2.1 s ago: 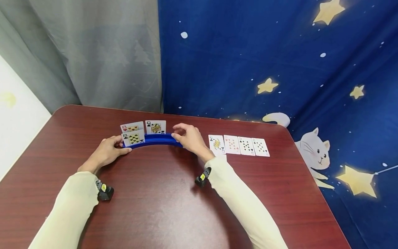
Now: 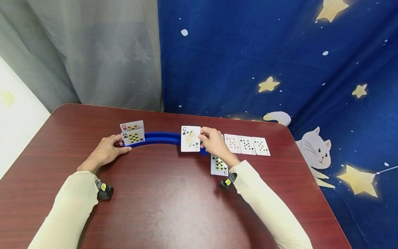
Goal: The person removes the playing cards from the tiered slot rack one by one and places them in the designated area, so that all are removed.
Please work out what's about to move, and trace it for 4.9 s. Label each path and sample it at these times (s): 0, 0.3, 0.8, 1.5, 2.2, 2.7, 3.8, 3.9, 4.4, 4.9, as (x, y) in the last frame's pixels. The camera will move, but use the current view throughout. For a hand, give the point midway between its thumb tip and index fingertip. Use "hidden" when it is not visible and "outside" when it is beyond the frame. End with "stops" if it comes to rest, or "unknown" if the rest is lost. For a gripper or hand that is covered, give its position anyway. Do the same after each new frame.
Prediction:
queen of spades playing card: (191, 139) (202, 138) (211, 144) (224, 150) (234, 158) (235, 163) stops
right hand: (196, 136) (207, 136) (216, 140) (228, 145) (237, 154) (239, 158) (240, 159) (240, 157) (224, 145) (194, 137)

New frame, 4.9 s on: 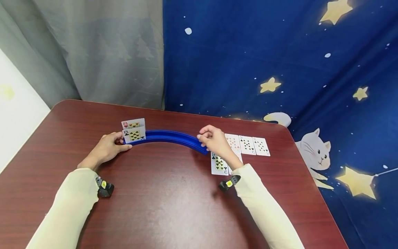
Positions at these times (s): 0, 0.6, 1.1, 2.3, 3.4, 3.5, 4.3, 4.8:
eight of clubs playing card: (135, 136) (135, 136) (135, 136) (132, 138) (141, 138) (144, 139) (162, 137) (174, 139)
right hand: (195, 136) (163, 136) (149, 136) (137, 137) (147, 136) (149, 136) (167, 135) (179, 137)

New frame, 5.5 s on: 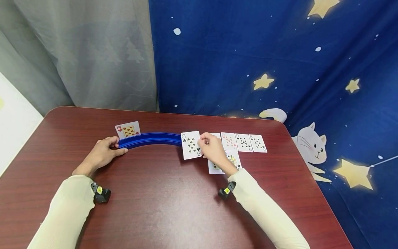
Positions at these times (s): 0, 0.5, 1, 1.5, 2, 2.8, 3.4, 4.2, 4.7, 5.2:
eight of clubs playing card: (191, 145) (209, 147) (226, 150) (235, 157) (244, 159) (247, 161) stops
right hand: (195, 141) (212, 143) (227, 146) (239, 152) (246, 154) (251, 157) (250, 157) (243, 150) (225, 143) (205, 137)

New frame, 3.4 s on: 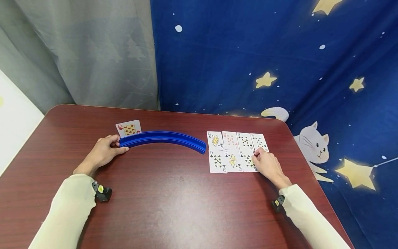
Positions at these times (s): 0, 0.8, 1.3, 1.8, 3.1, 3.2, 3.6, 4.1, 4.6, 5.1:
eight of hearts playing card: (129, 129) (129, 129) (129, 129) (129, 129) (129, 129) (129, 129) (129, 129) (129, 129) (125, 133) (133, 141)
right hand: (252, 156) (244, 149) (227, 142) (207, 136) (153, 129) (151, 129) (140, 128) (134, 129) (131, 133) (138, 133)

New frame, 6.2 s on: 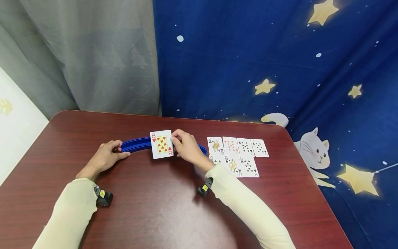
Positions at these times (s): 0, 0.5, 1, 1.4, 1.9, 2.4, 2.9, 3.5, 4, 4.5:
eight of hearts playing card: (162, 144) (178, 146) (190, 148) (202, 150) (214, 152) (223, 152) (231, 155) (242, 157) (252, 161) hidden
right hand: (167, 139) (182, 139) (194, 141) (206, 143) (217, 145) (226, 146) (235, 148) (247, 151) (257, 155) unknown

